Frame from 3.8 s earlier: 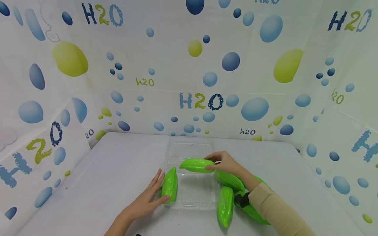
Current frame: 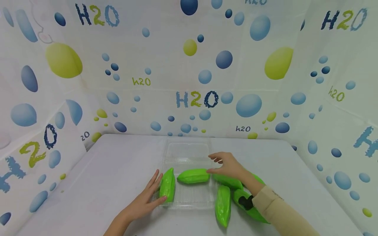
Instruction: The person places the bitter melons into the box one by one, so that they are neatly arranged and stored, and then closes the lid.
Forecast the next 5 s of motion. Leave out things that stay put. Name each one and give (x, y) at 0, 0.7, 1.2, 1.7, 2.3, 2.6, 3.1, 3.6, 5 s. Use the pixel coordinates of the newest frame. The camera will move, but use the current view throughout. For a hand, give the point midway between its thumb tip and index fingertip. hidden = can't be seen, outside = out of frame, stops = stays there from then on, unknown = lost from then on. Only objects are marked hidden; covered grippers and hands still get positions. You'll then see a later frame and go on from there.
green bitter melon: (256, 180) (256, 180) (256, 180) (256, 180) (256, 180) (256, 180) (256, 180) (256, 180) (246, 176)
right hand: (202, 164) (211, 157) (221, 157) (232, 160) (242, 165) (244, 166) (246, 170) (248, 174) (249, 179)

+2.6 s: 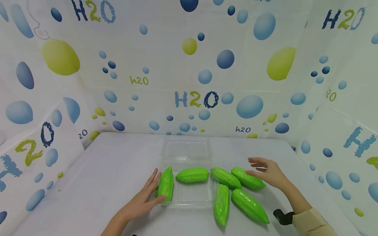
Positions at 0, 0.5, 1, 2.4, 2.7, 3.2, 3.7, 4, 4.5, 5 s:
green bitter melon: (248, 178) (248, 178) (248, 178) (246, 177) (246, 178) (251, 171) (250, 165) (246, 161) (238, 161) (227, 162)
right hand: (243, 166) (245, 170) (247, 174) (248, 179) (248, 178) (253, 172) (252, 165) (249, 162) (241, 161) (230, 161)

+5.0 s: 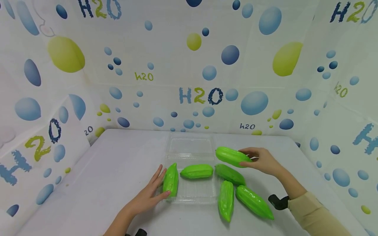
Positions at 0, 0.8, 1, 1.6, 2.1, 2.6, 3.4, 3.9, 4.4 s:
green bitter melon: (234, 157) (216, 158) (213, 158) (202, 163) (198, 170) (198, 175) stops
right hand: (235, 158) (217, 159) (214, 158) (203, 163) (198, 169) (197, 174) (198, 178) (199, 178) (199, 175)

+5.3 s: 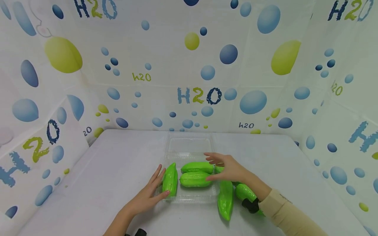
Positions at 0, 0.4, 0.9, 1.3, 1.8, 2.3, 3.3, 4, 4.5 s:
green bitter melon: (249, 197) (249, 197) (249, 197) (249, 197) (249, 197) (249, 197) (249, 197) (249, 197) (256, 202)
right hand: (200, 166) (206, 162) (215, 164) (222, 165) (229, 168) (236, 173) (245, 187) (245, 193) (245, 195)

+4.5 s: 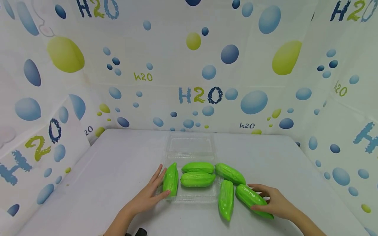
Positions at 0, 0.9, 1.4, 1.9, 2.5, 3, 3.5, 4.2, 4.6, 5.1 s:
green bitter melon: (255, 201) (258, 196) (261, 188) (256, 182) (244, 178) (232, 175) (222, 173) (209, 179) (203, 184) (201, 188)
right hand: (245, 195) (249, 191) (252, 184) (246, 179) (234, 175) (223, 172) (212, 171) (201, 178) (196, 183) (195, 189)

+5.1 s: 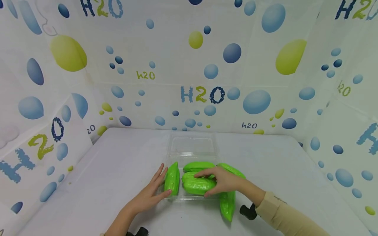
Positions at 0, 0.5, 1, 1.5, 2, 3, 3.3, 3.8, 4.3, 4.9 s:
right hand: (194, 186) (193, 187) (194, 187) (195, 182) (198, 178) (213, 170) (218, 168) (223, 166) (226, 165) (229, 166)

